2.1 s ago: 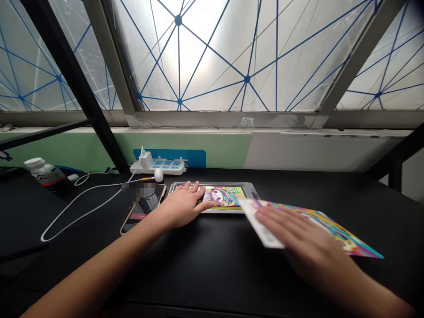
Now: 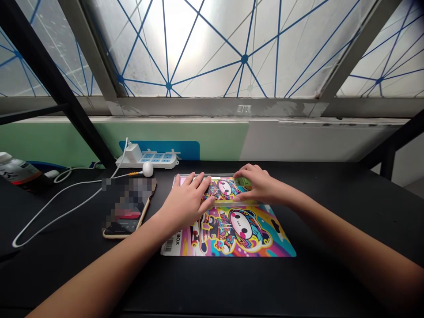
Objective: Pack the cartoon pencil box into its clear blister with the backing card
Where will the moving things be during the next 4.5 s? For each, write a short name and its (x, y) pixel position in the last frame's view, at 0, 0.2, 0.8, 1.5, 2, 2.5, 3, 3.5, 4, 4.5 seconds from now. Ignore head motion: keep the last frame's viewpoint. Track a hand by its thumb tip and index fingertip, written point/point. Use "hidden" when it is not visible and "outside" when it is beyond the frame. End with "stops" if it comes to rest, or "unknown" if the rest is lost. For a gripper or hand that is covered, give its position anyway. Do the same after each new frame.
green cartoon pencil box: (220, 189) (219, 187) (229, 223) (233, 237) (245, 249) (240, 240) (243, 239) (235, 236) (228, 236) (225, 236)
left hand: (213, 197)/(210, 179) (210, 191)/(206, 171) (200, 226)/(202, 210) (186, 252)/(187, 212) (188, 261)/(181, 206) (191, 256)/(191, 219) (190, 246)/(194, 226) (189, 240)/(188, 222) (189, 253)/(177, 204) (189, 251)/(174, 201)
right hand: (234, 199)/(234, 181) (235, 196)/(237, 178) (270, 224)/(257, 215) (265, 254)/(257, 224) (282, 209)/(279, 209) (279, 259)/(268, 225) (281, 239)/(278, 231) (267, 221)/(283, 237) (237, 222)/(237, 215) (223, 217)/(225, 215)

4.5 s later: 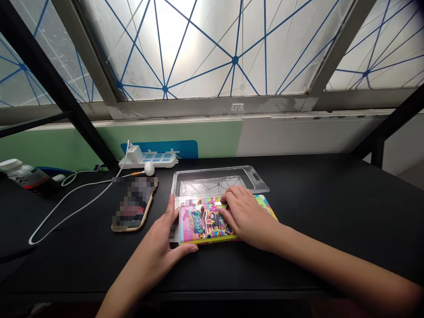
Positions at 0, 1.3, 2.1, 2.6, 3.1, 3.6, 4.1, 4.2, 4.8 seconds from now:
green cartoon pencil box: (220, 221) (228, 221) (228, 215) (224, 168) (218, 174) (217, 172) stops
colorful cartoon backing card: (209, 200) (209, 200) (209, 200) (209, 200) (209, 200) (209, 200) (220, 214) (221, 214) (229, 230)
left hand: (190, 238)/(175, 194) (181, 234)/(181, 204) (188, 240)/(187, 204) (200, 185)/(192, 160) (194, 188)/(188, 174) (206, 201)/(201, 180) (202, 195)/(193, 182) (202, 194)/(192, 181) (200, 189)/(197, 178)
right hand: (220, 207)/(223, 206) (278, 237)/(265, 206) (276, 233)/(269, 210) (260, 184)/(256, 164) (250, 189)/(243, 176) (246, 219)/(236, 205) (240, 231)/(236, 202) (241, 225)/(237, 201) (240, 211)/(254, 211)

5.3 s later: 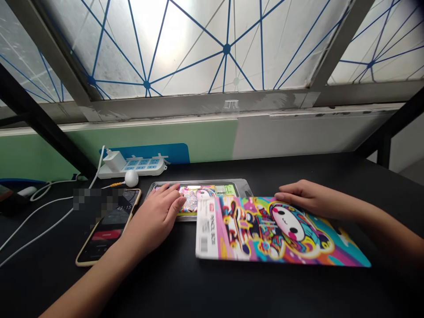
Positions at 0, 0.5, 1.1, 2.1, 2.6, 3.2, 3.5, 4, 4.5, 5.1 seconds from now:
green cartoon pencil box: (193, 198) (195, 200) (197, 207) (200, 209) (206, 224) (187, 227) (154, 231) hidden hidden hidden
clear plastic blister: (195, 201) (196, 202) (199, 209) (202, 211) (210, 225) (193, 228) (162, 228) hidden hidden hidden
colorful cartoon backing card: (275, 230) (259, 205) (288, 212) (291, 212) (288, 225) (274, 224) (244, 221) (222, 219) stops
left hand: (183, 197)/(185, 202) (183, 202)/(189, 190) (182, 202)/(189, 196) (187, 213)/(190, 198) (194, 214)/(201, 193) (180, 202)/(186, 182) (153, 189)/(173, 175) (163, 185)/(171, 176) (173, 198)/(172, 179) (171, 195)/(171, 182)
right hand: (274, 198)/(294, 209) (249, 187)/(249, 187) (265, 191)/(273, 197) (269, 189)/(273, 192) (264, 199)/(268, 205) (249, 197)/(245, 192) (216, 198)/(213, 192) (202, 195)/(204, 187) (251, 195)/(253, 197) (248, 198)/(254, 198)

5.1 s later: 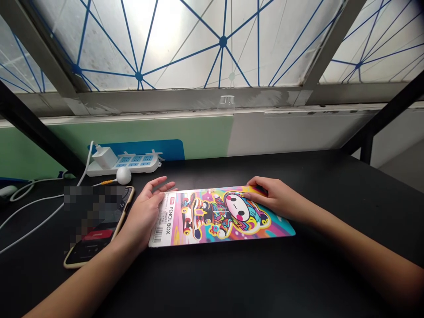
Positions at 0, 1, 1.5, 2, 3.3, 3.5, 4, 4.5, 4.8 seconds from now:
green cartoon pencil box: hidden (225, 204) (218, 217) (215, 218) (226, 221) (224, 215) hidden hidden hidden
clear plastic blister: hidden (224, 200) (218, 215) (214, 216) (225, 219) (222, 215) hidden hidden hidden
colorful cartoon backing card: (220, 216) (223, 215) (216, 239) (216, 236) (221, 184) (217, 186) (213, 203) (215, 205) (216, 206)
left hand: (166, 191)/(166, 179) (179, 215)/(174, 221) (187, 230)/(188, 197) (188, 233)/(191, 194) (197, 219)/(192, 178) (183, 206)/(176, 181) (184, 219)/(172, 218) (193, 227)/(188, 187) (194, 227)/(188, 187)
right hand: (243, 193)/(248, 194) (259, 209)/(267, 205) (262, 235)/(229, 202) (246, 228)/(233, 191) (247, 211)/(247, 184) (248, 213)/(255, 192) (240, 217)/(233, 203) (232, 231)/(222, 201) (223, 238)/(218, 199)

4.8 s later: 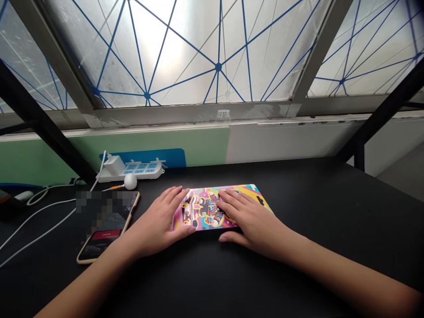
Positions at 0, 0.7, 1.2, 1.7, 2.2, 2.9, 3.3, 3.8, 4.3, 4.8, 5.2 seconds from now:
green cartoon pencil box: hidden hidden (173, 213) (142, 205) (185, 204) (185, 204) (185, 204) (185, 204) (190, 191) (191, 192) (188, 193)
clear plastic blister: hidden hidden (170, 216) (130, 211) (191, 193) stops
colorful cartoon backing card: (213, 208) (216, 207) (256, 204) (235, 199) (282, 202) (275, 223) (205, 228) (199, 231) stops
left hand: (193, 227)/(188, 192) (192, 231)/(189, 192) (192, 232)/(189, 195) (196, 215)/(192, 192) (184, 207)/(185, 191) (182, 197)/(183, 184) (188, 193)/(189, 181) (185, 194)/(187, 183) (187, 194)/(185, 181) (187, 194)/(186, 182) (179, 189)/(174, 174)
right hand: (220, 238)/(215, 202) (194, 250)/(185, 202) (238, 231)/(223, 198) (209, 223)/(197, 200) (272, 206)/(244, 194) (255, 239)/(229, 219) (165, 264)/(162, 230) (170, 240)/(171, 244) (209, 185)/(211, 180) (207, 197)/(210, 180) (209, 196)/(210, 177)

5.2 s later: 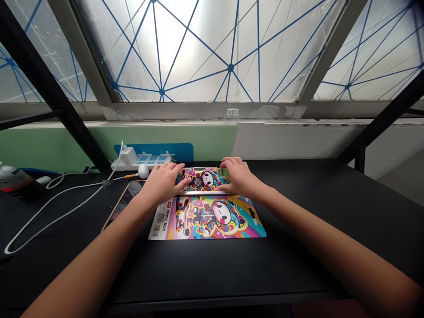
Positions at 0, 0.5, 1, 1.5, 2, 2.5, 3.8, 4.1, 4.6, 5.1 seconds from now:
green cartoon pencil box: (202, 180) (208, 192) (211, 219) (211, 212) (223, 213) (223, 212) (216, 212) (219, 211) (219, 212) (222, 207)
left hand: (190, 179)/(186, 165) (188, 198)/(186, 186) (183, 240)/(183, 204) (185, 235)/(180, 192) (189, 235)/(171, 185) (186, 220)/(186, 204) (187, 229)/(176, 189) (188, 224)/(184, 193) (185, 227)/(181, 195) (168, 208)/(179, 194)
right hand: (217, 187)/(218, 170) (236, 197)/(230, 187) (242, 233)/(235, 223) (247, 225)/(238, 203) (255, 185)/(245, 194) (259, 223)/(250, 205) (212, 203)/(217, 202) (212, 197)/(217, 194) (255, 270)/(240, 226) (261, 216)/(252, 197)

